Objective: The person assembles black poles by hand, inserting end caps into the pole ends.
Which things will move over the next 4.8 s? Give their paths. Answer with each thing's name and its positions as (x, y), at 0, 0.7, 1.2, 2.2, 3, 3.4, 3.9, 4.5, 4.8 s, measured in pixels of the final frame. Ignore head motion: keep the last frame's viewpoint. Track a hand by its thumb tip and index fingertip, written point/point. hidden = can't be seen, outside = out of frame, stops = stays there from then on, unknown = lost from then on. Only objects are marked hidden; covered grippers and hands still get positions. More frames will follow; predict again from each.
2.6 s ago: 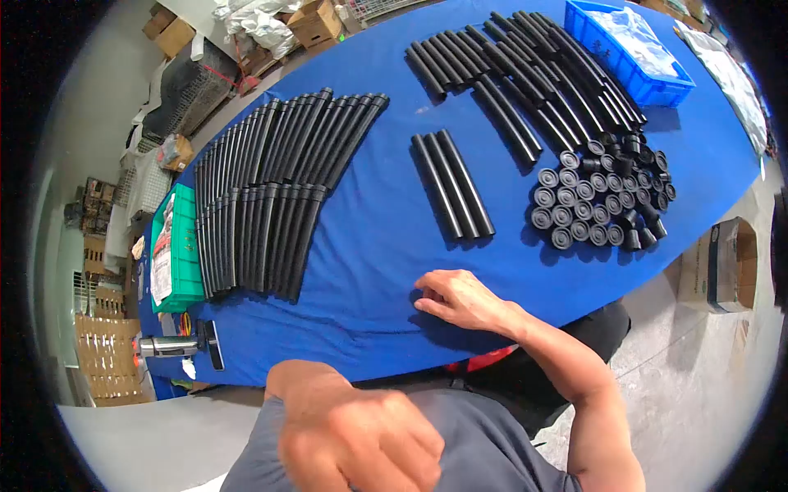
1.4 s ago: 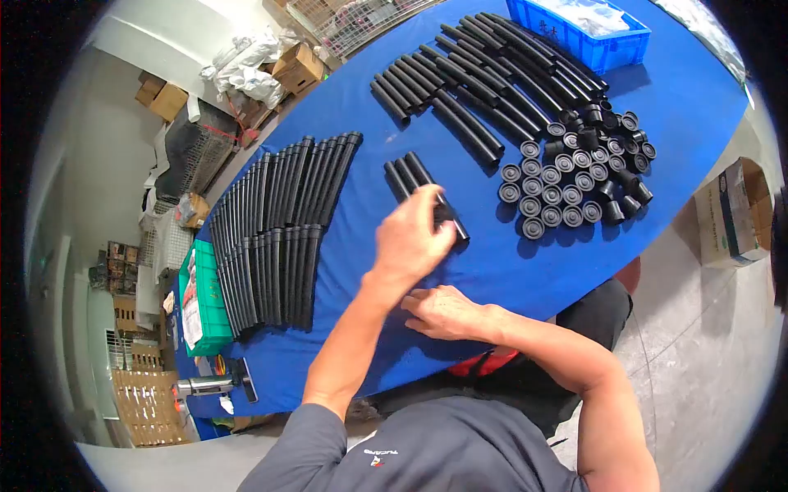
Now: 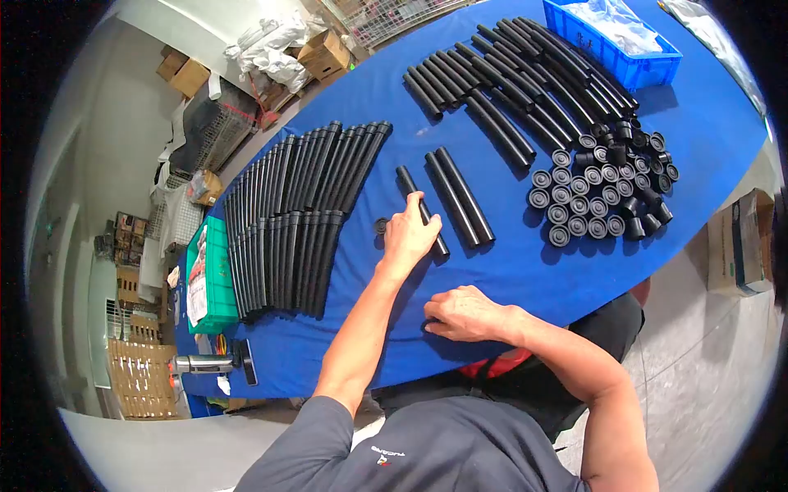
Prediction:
black pole: (422, 212) (392, 311) (411, 317) (413, 314) (413, 314) (372, 308) (403, 303) (409, 318) (408, 316)
left hand: (434, 215)/(418, 196) (400, 308)/(396, 299) (405, 325)/(395, 310) (399, 332)/(399, 310) (394, 324)/(402, 312) (368, 313)/(372, 295) (400, 310)/(389, 296) (400, 337)/(399, 316) (394, 331)/(400, 317)
right hand: (432, 329)/(442, 319) (414, 329)/(396, 292) (416, 335)/(404, 308) (427, 326)/(413, 307) (426, 326)/(416, 309) (418, 334)/(406, 292) (423, 312)/(421, 294) (424, 332)/(402, 308) (424, 329)/(405, 308)

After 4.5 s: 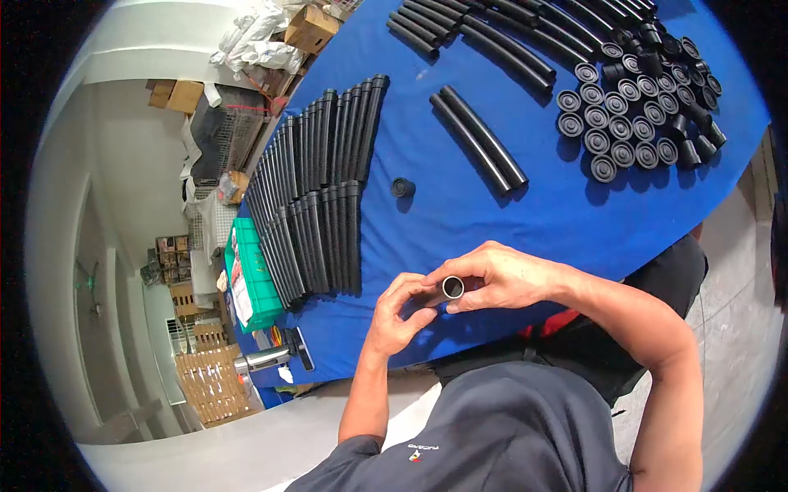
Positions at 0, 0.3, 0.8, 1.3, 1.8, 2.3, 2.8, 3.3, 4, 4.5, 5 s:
black pole: (437, 294) (436, 292) (437, 297) (435, 298) (434, 294) (428, 290) (359, 234) (386, 233) (366, 276) (375, 278) (379, 275)
black end cap: (403, 188) (403, 188) (403, 188) (403, 188) (403, 188) (403, 188) (403, 188) (403, 188) (471, 237) (467, 246) (468, 249)
left hand: (435, 312)/(431, 288) (427, 308)/(433, 289) (436, 318)/(428, 293) (423, 309)/(436, 297) (437, 316)/(431, 287) (457, 318)/(481, 314) (379, 227)/(384, 207) (414, 239)/(429, 236) (369, 274)/(378, 254) (399, 272)/(399, 254) (410, 267)/(408, 253)
right hand: (454, 310)/(427, 284) (454, 307)/(432, 283) (456, 309)/(435, 290) (452, 307)/(435, 291) (449, 305)/(441, 285) (449, 276)/(458, 263) (448, 244)/(460, 233) (456, 235)/(457, 197) (453, 263)/(443, 236) (451, 271)/(443, 245) (452, 272)/(441, 244)

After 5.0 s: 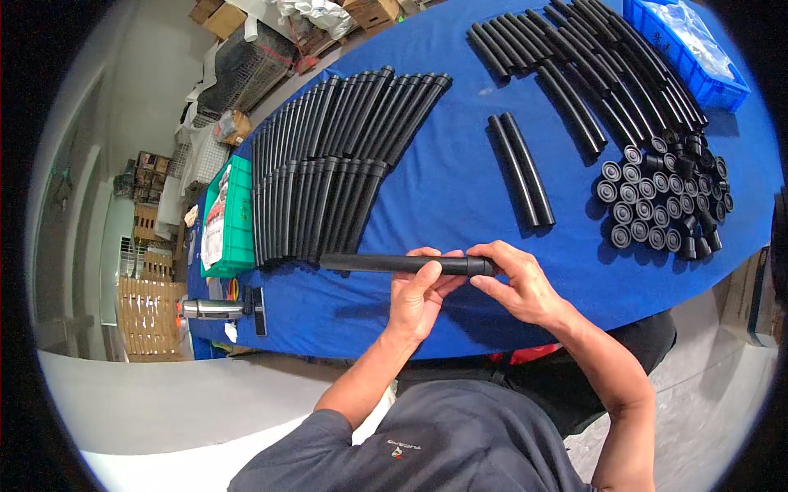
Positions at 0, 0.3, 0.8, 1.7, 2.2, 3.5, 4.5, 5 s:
black pole: (401, 263) (408, 246) (453, 221) (469, 250) (467, 250) (473, 253) stops
black end cap: (480, 266) (482, 260) (519, 258) (537, 272) (534, 270) (541, 279) stops
left hand: (434, 264)/(434, 250) (435, 253)/(442, 237) (442, 217)/(449, 204) (456, 250)/(462, 235) (452, 251)/(457, 236) (452, 252)/(457, 235) (454, 250)/(462, 233) (455, 245)/(464, 232)
right hand: (476, 282)/(473, 253) (477, 275)/(477, 247) (500, 263)/(509, 247) (520, 277)/(524, 263) (516, 280)/(521, 262) (512, 283)/(518, 265) stops

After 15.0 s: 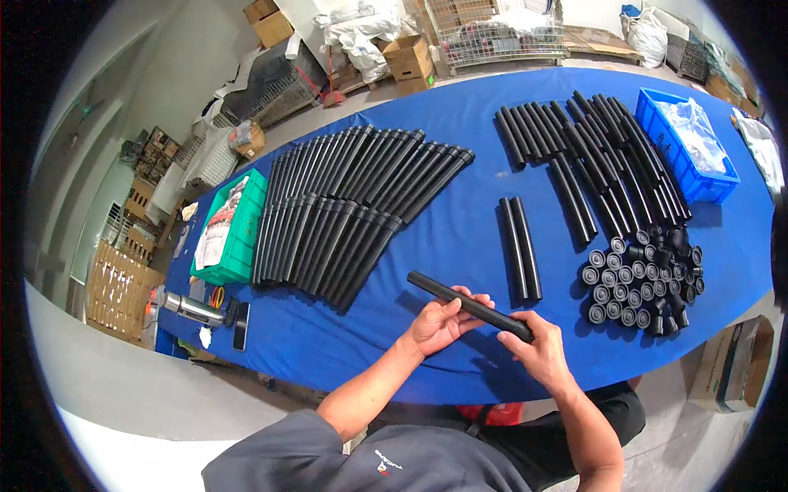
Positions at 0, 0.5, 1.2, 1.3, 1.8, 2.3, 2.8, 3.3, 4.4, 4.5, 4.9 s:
black pole: (469, 305) (470, 305) (471, 306) (472, 306) (465, 322) (370, 133) (358, 147) (371, 145) stops
black end cap: (523, 332) (525, 330) (528, 331) (530, 327) (527, 326) (394, 115) (378, 125) stops
left hand: (455, 301)/(467, 291) (456, 302)/(469, 291) (458, 305)/(472, 293) (464, 306)/(478, 297) (454, 329)/(462, 310) (371, 153)/(362, 145) (360, 158)/(353, 153) (364, 149)/(358, 139) (474, 195)/(467, 199) stops
right hand: (507, 329)/(514, 317) (505, 332)/(509, 325) (507, 327)/(508, 323) (510, 325)/(510, 319) (506, 330)/(508, 314) (478, 344)/(484, 322) (481, 340)/(488, 320) (482, 338)/(487, 324) (671, 173)/(666, 185) (672, 173)/(665, 183) (671, 175)/(661, 180)

